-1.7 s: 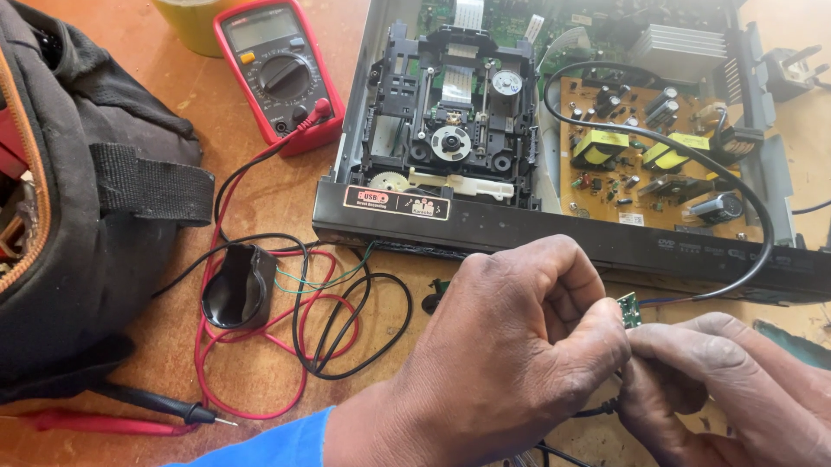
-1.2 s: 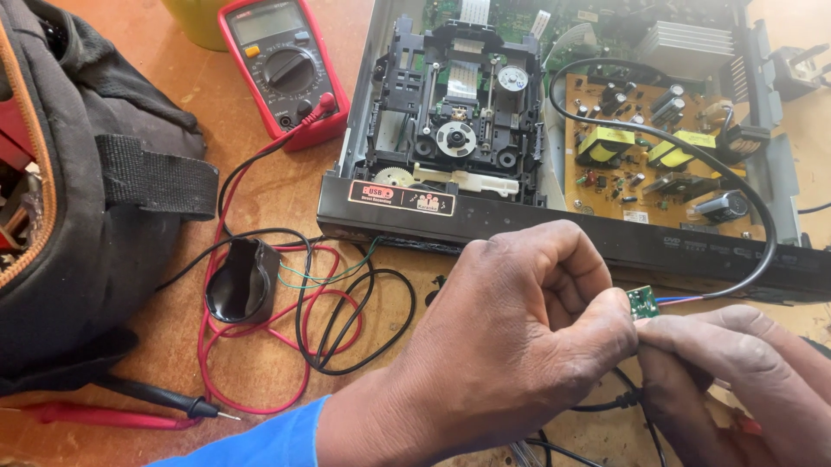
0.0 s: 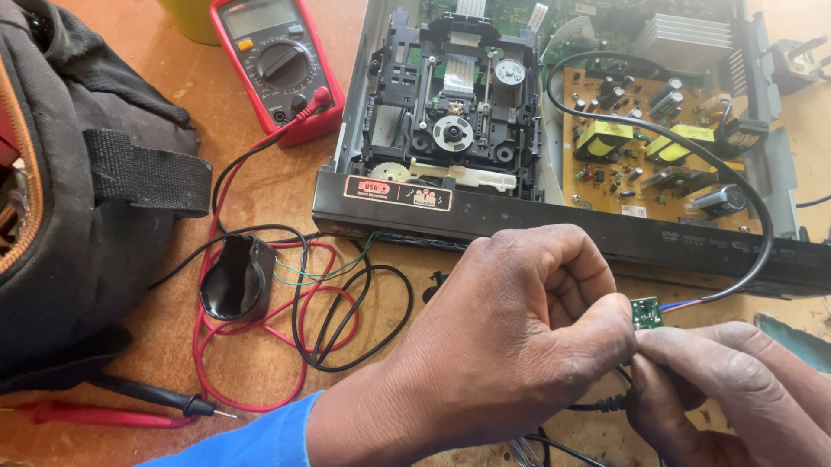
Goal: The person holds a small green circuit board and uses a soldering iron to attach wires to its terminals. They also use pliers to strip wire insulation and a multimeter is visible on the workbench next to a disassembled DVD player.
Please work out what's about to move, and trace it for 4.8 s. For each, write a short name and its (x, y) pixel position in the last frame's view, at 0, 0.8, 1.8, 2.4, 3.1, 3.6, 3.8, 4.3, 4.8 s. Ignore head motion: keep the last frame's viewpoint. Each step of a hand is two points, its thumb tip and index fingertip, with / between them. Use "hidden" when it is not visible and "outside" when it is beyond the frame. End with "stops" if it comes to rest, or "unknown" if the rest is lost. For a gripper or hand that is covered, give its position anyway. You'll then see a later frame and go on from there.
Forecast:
small green circuit board: (645, 313) (647, 310) (636, 321) (629, 326) (672, 380) (707, 424) (732, 427) (742, 437) (742, 442)
orange-handled cutting pliers: (753, 417) (753, 417) (753, 417) (753, 417) (753, 417) outside (806, 449) (807, 460) (806, 462)
thin black cable with stripped ends: (608, 405) (619, 408) (616, 367) (670, 442) (668, 449) (701, 464) (490, 449) (491, 458) (488, 458)
left hand: (619, 312)/(603, 332) (620, 311)/(602, 331) (610, 288)/(593, 299) (620, 346)/(621, 353) (679, 372)/(668, 384) (730, 379)/(702, 393) (753, 385)/(721, 400) (757, 390)/(733, 408) (756, 397)/(734, 409)
right hand: (631, 350)/(631, 327) (642, 369)/(641, 325) (671, 355)/(653, 283) (671, 329)/(634, 326) outside (815, 425)/(809, 399) (742, 464)/(763, 427) (732, 462)/(735, 413) (727, 463)/(724, 420)

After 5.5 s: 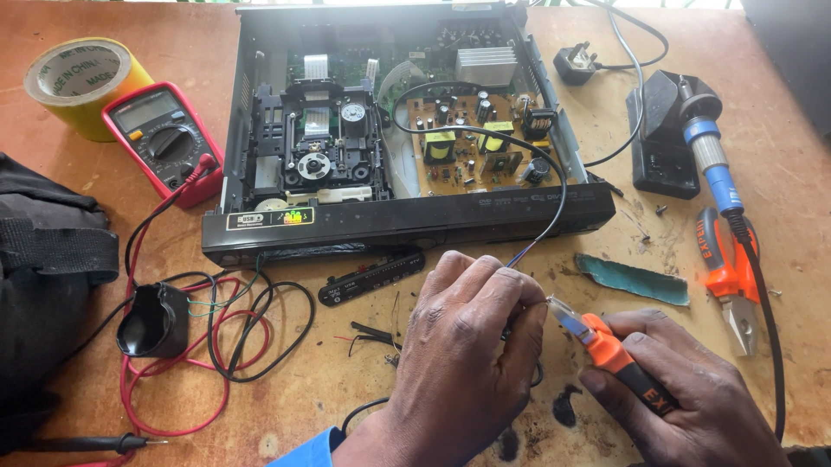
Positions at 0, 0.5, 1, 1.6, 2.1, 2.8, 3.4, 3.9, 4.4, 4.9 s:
orange-handled cutting pliers: (606, 350) (606, 352) (634, 324) (600, 308) stops
thin black cable with stripped ends: (538, 374) (538, 370) (539, 368) (526, 380) (497, 407) (497, 406) (503, 360) (514, 356) (495, 375) (485, 376)
left hand: (538, 301)/(532, 319) (538, 304)/(534, 316) (529, 301)/(528, 315) (495, 333)/(496, 339) (498, 343)/(498, 348) (502, 344)/(500, 354) (485, 327)/(481, 338) (490, 317)/(488, 325) (496, 324)/(494, 335) (492, 339)/(491, 338)
right hand: (590, 382)/(584, 344) (591, 383)/(584, 355) (610, 354)/(611, 332) (540, 332)/(545, 317) (507, 333)/(515, 342) (518, 320)/(526, 343) (612, 305)/(610, 315) (538, 317)/(540, 311) (501, 332)/(499, 300) (502, 343)/(505, 316)

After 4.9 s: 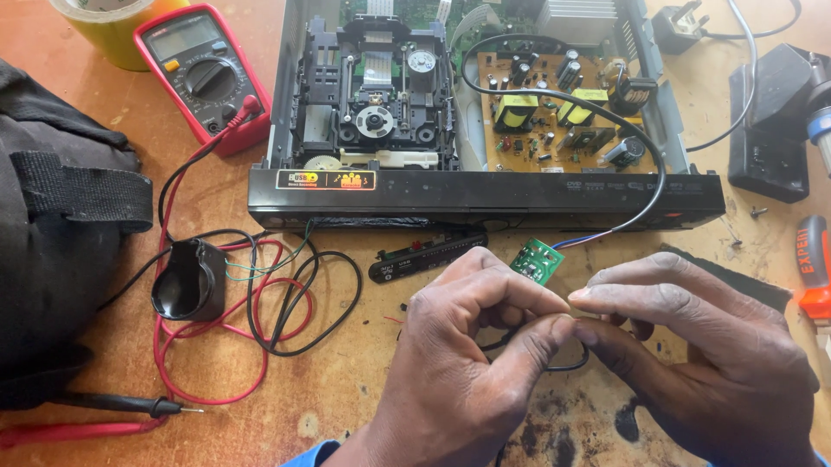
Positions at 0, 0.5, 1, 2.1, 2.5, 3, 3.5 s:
bundle of solder wire: hidden hidden hidden hidden hidden (494, 371) (527, 415)
thin black cable with stripped ends: (561, 368) (516, 341) (515, 342) (569, 352) (575, 354) (500, 352) (499, 345)
left hand: (566, 327)/(568, 326) (559, 328)/(563, 335) (551, 329)/(551, 336) (533, 318)/(540, 330) (542, 314)/(541, 323) (507, 292)/(503, 299) (397, 340)/(403, 299)
right hand: (572, 332)/(579, 303) (567, 317)/(577, 322) (568, 315)/(580, 331) unknown

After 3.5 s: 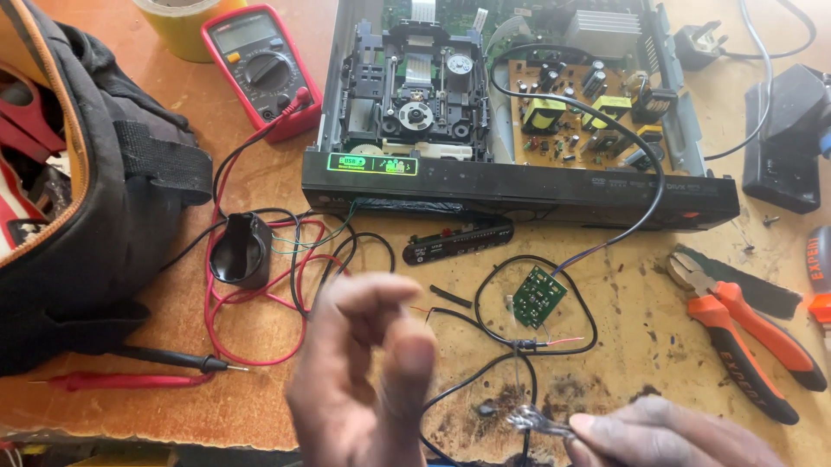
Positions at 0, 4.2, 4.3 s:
bundle of solder wire: (539, 422) (529, 402) (529, 402)
thin black cable with stripped ends: (525, 345) (499, 301) (502, 301)
left hand: (433, 334)/(431, 299) (554, 353)/(551, 380) (555, 354)/(554, 377)
right hand: outside/(570, 434) (749, 349)/(736, 276) (757, 358)/(739, 270)

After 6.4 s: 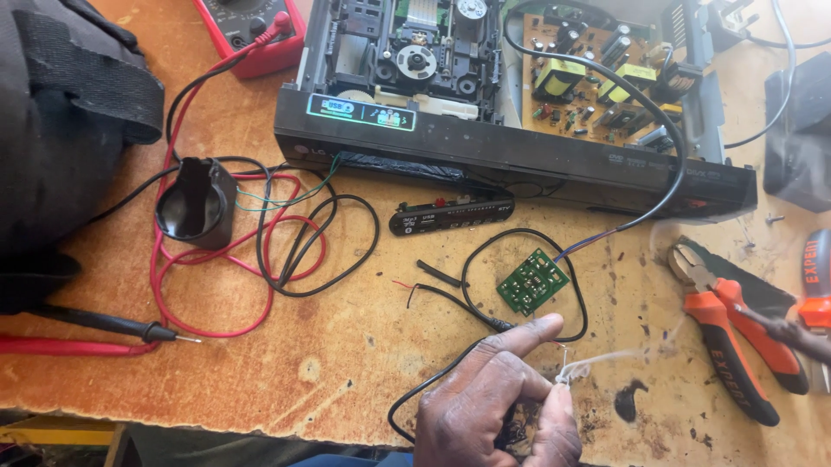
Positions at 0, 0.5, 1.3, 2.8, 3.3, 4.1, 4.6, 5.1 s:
small green circuit board: (532, 282) (532, 282) (523, 312) (603, 300) (607, 322) (596, 327) (595, 327) (587, 330)
blue soldering iron: hidden hidden (617, 290) (775, 344) (777, 370) (749, 356) (755, 349) (770, 356)
bundle of solder wire: (517, 432) (457, 389) (356, 318) stops
thin black cable with stripped ends: (503, 326) (502, 329) (488, 365) (513, 385) (542, 316) (571, 400) (572, 394) (572, 391)
left hand: (561, 390)/(549, 413) (540, 409)/(534, 434) (514, 378)/(514, 367) (557, 377)/(554, 385) (569, 378)/(558, 391) (556, 366)/(536, 383) (554, 354)/(535, 378) (553, 358)/(537, 379)

